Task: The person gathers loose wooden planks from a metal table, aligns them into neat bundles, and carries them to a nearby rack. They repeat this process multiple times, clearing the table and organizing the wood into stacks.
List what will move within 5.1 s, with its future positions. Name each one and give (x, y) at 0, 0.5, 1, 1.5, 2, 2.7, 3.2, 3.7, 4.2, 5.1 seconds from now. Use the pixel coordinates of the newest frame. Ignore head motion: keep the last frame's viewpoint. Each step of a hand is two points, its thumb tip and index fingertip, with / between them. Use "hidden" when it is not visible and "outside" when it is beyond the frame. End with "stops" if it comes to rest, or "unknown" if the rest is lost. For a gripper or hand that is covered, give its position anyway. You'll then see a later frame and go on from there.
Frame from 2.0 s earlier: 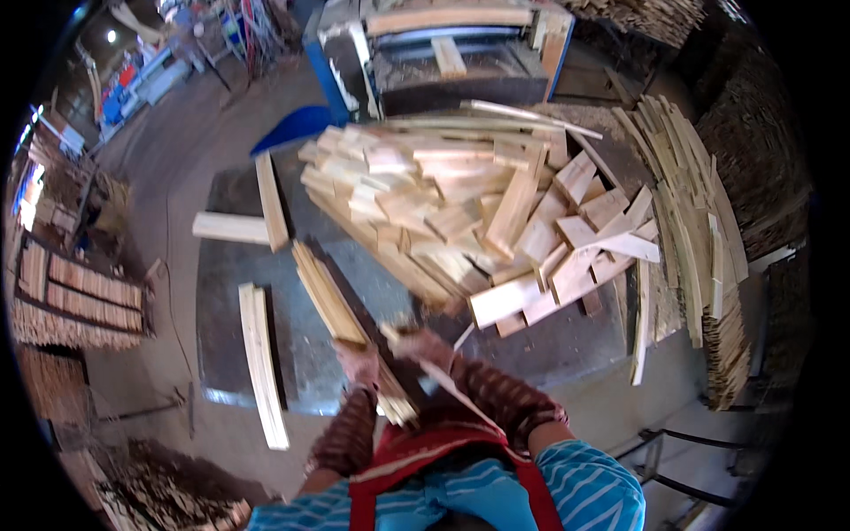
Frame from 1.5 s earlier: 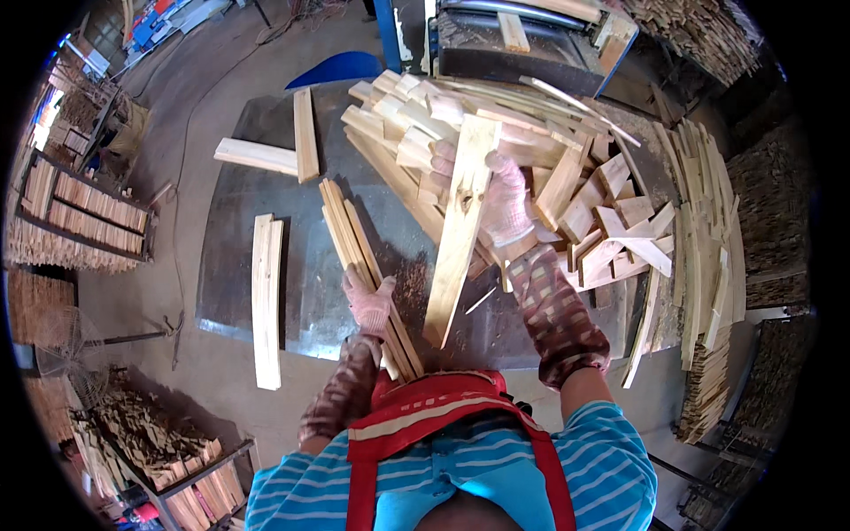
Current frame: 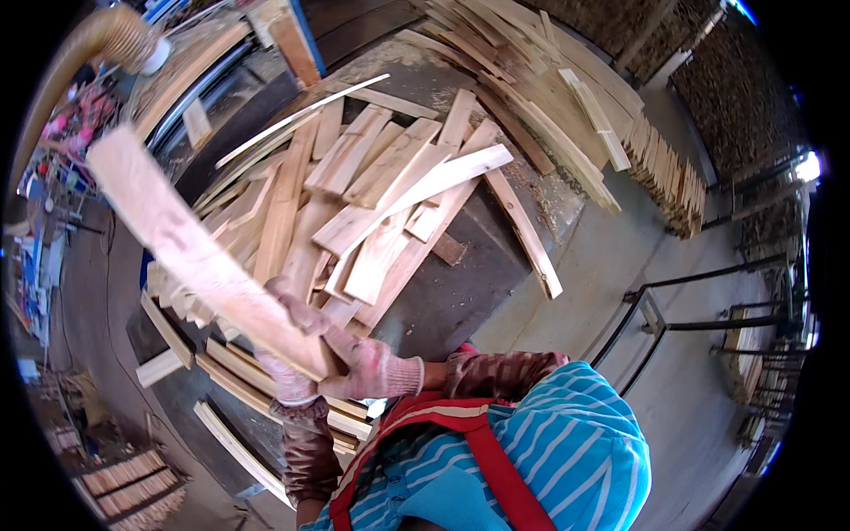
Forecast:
pale knotty plank: (206, 259) (520, 168) (528, 193) (523, 193) (472, 165) (513, 213) stops
plank with dark streak: (394, 212) (394, 212) (399, 192) (343, 181) (329, 199) (340, 202) (368, 208) (345, 194) (354, 231) (499, 196)
smooth pale plank: (428, 183) (428, 183) (428, 183) (428, 183) (428, 183) (428, 183) (395, 242) (401, 168) (449, 199) (532, 227)
left hand: (261, 334)/(285, 287) (374, 203)/(337, 165) (386, 219)/(371, 170) (362, 207)/(335, 197) (331, 243)/(347, 227) (357, 251)/(352, 237) (357, 266)/(355, 271) (386, 269)/(393, 265) (350, 303)/(378, 283) (491, 289)/(473, 252)
right hand: (328, 389)/(317, 316) (525, 239)/(541, 217) (544, 254)/(561, 232) (532, 248)/(546, 231) (474, 218)/(476, 216) (499, 247)/(505, 215) (405, 276)/(421, 239) (419, 245)/(408, 245) (388, 284)/(387, 255) (498, 246)/(499, 239)

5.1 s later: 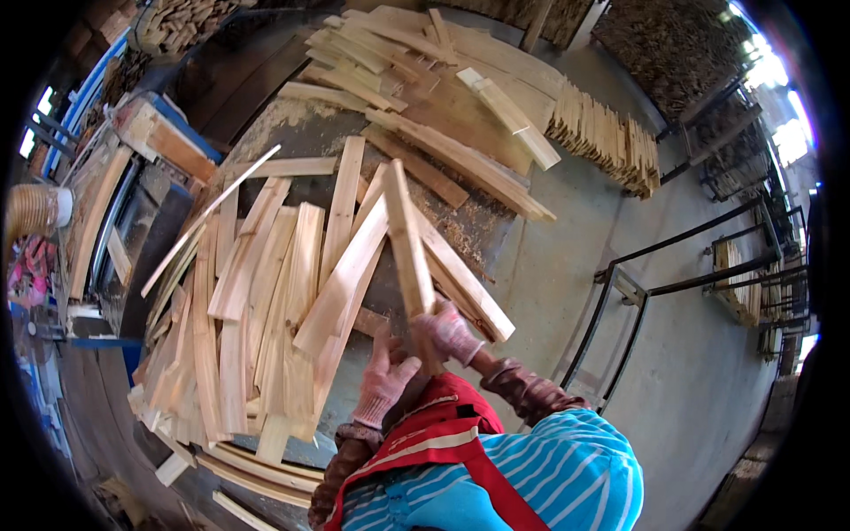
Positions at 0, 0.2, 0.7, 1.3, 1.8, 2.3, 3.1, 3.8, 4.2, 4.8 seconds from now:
plank with dark streak: (409, 259) (436, 275) (237, 336) (242, 475) (263, 503) (252, 497) (256, 527) stops
small bundle of planks: (246, 514) (246, 514) (246, 514) (246, 514) (262, 508) (246, 498) (247, 519) (245, 528) stops
long tan plank: hidden hidden hidden hidden hidden hidden hidden (237, 396) (210, 441) (200, 451)
short wooden slat: hidden hidden hidden hidden hidden hidden hidden (219, 284) (247, 238) (267, 236)
left hand: (414, 366)/(391, 329) (411, 375)/(386, 339) (366, 411)/(308, 390) (275, 506)/(265, 512) outside (284, 509)/(276, 516) (276, 528)/outside (283, 435)/(265, 408) (185, 498)/(180, 474) (167, 451)/(170, 432)
right hand: (414, 319)/(419, 305) (438, 328)/(439, 317) (335, 386)/(316, 353) (302, 485)/(282, 470) (297, 520)/(297, 502) (306, 514)/(301, 502) (265, 492)/(258, 485) (268, 503)/(238, 485) (227, 281)/(233, 256) (299, 272)/(310, 234)

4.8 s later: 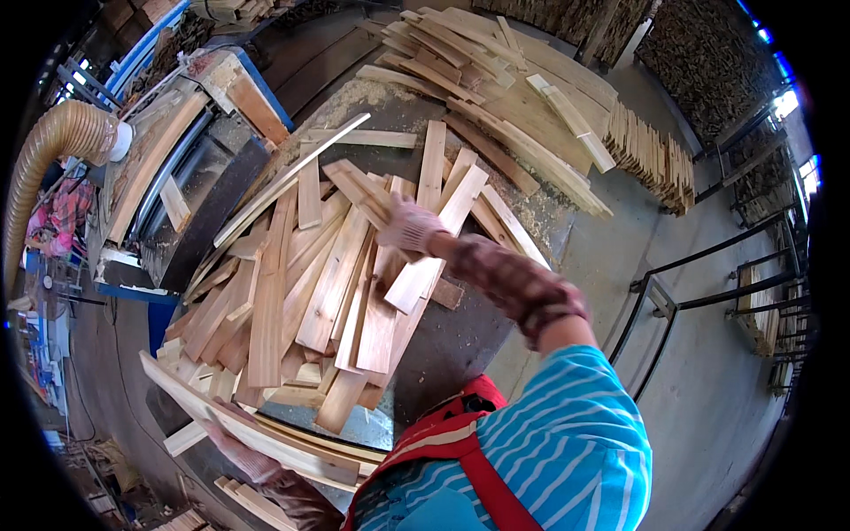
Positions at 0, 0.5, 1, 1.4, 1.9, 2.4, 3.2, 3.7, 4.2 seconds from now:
large bundle of long planks: (308, 438) (308, 438) (308, 438) (308, 438) (308, 438) (308, 438) (307, 455) (304, 460) (285, 468)
long tan plank: (246, 425) (265, 420) (244, 425) (345, 301) (356, 301) (337, 331) (311, 448) hidden hidden
short wooden slat: (364, 195) (552, 94) (559, 113) (559, 113) (559, 113) hidden hidden hidden hidden
wide pale plank: (438, 236) (438, 236) (403, 250) (318, 249) (351, 261) (331, 282) (293, 430) hidden hidden
short tan plank: (432, 166) (432, 166) (432, 166) (432, 166) (418, 210) (445, 215) hidden hidden hidden
left hand: (206, 423)/(211, 402) (263, 430)/(263, 411) (277, 437)/(261, 416) (398, 330)/(368, 305) (387, 326)/(372, 308) (369, 354)/(315, 318) (335, 471)/(323, 465) (323, 473)/(325, 471) (291, 457)/(277, 449)
right hand: (388, 236)/(399, 203) (578, 154)/(576, 120) (438, 238)/(428, 217) (347, 261)/(342, 246) (415, 233)/(427, 217) (427, 228)/(452, 209) (347, 452)/(319, 419) (341, 461)/(326, 441) (325, 392)/(318, 377)

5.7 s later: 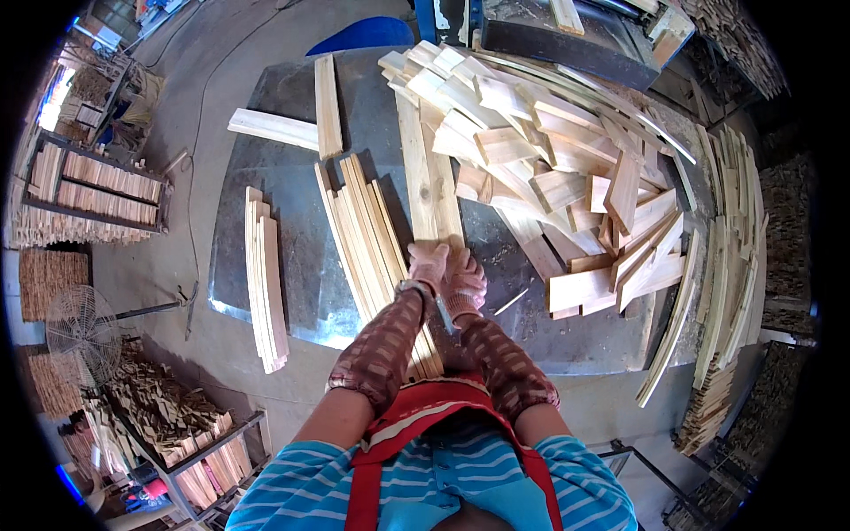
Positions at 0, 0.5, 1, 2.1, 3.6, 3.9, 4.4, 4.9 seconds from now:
long knotty plank: (420, 186) (408, 207) (418, 209) (362, 238) (365, 183) (350, 184) (286, 61) (356, 137)
long wooden plank: (446, 192) (445, 203) (427, 214) (340, 259) hidden hidden hidden hidden
left hand: (445, 247)/(415, 247) (424, 268)/(424, 264) (444, 287)/(411, 249) (356, 326)/(360, 300) (329, 204)/(356, 207) (310, 201)/(338, 203) (303, 222)/(292, 181) (369, 274)/(367, 252)
right hand: (438, 272)/(466, 250) (456, 267)/(450, 262) (424, 324)/(427, 311) (406, 256)/(415, 237) (379, 189)/(382, 183) (373, 189)/(367, 140) (260, 92)/(275, 84) (361, 149)/(372, 142)

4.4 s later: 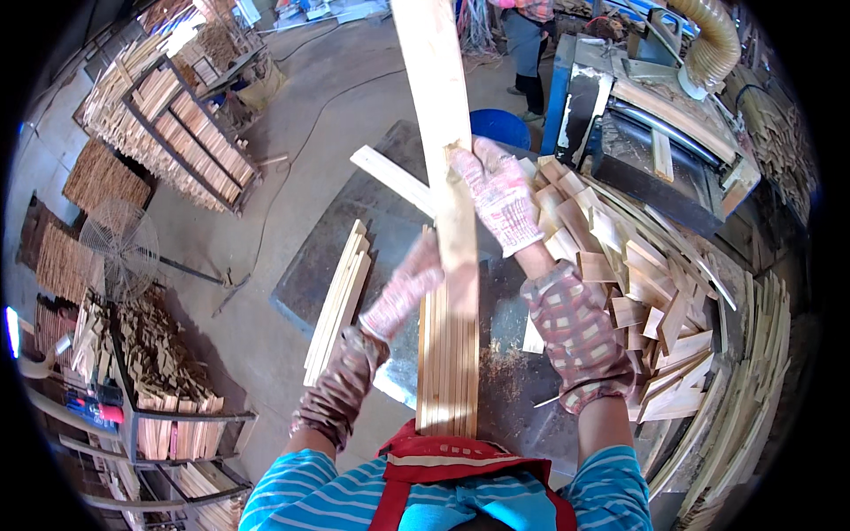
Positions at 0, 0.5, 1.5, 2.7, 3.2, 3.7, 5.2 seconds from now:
long knotty plank: (445, 133) (473, 218) (426, 281) (414, 328) (407, 338) (415, 337) (427, 303)
long yellowish plank: hidden hidden (530, 290) (490, 343) stops
long smooth plank: hidden hidden (575, 344) (575, 344) (567, 336) (524, 311) (469, 329)
long reddish plank: hidden hidden hidden hidden hidden (602, 349) (541, 334)
left hand: (441, 274)/(429, 237) (456, 336)/(454, 319) (426, 339)/(428, 341) (409, 368)/(414, 371) (397, 366)/(402, 368) (403, 354)/(402, 356) (426, 387)/(441, 366)
right hand: (453, 160)/(459, 157) (488, 234)/(493, 230) (509, 344)/(528, 334) (554, 382)/(575, 376) (563, 387)/(585, 377) (517, 385)/(515, 378) (540, 397)/(539, 393)

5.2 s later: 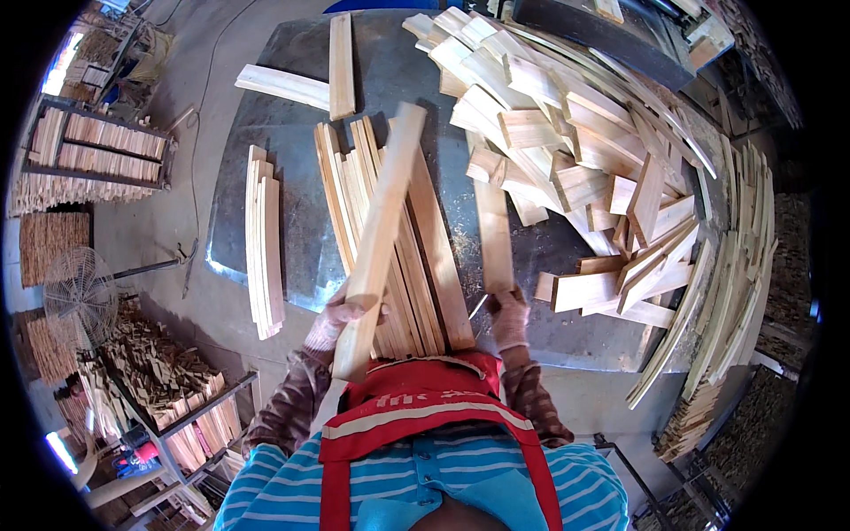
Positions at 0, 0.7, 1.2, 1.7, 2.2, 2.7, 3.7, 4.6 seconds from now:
long smooth plank: (381, 239) (348, 235) hidden hidden hidden hidden hidden hidden
long reddish plank: (491, 212) (500, 218) (449, 215) (402, 210) (411, 241) (316, 230) hidden hidden
long pale plank: hidden hidden hidden (447, 186) (437, 210) (453, 221) hidden hidden
narrow knotty plank: hidden hidden hidden hidden hidden (650, 192) (663, 268) (663, 290)
left hand: (360, 313)/(376, 280) (354, 297)/(343, 281) (448, 239)/(458, 234) (402, 254)/(412, 250) (420, 262)/(430, 252) (338, 308)/(337, 287) (575, 275)/(590, 244) (651, 264)/(666, 228)
right hand: (507, 284)/(505, 279) (486, 255)/(522, 229) (448, 265)/(466, 249) (462, 244)/(457, 242) (422, 289)/(449, 262) (451, 306)/(468, 277) (624, 283)/(642, 293) (647, 321)/(639, 306)

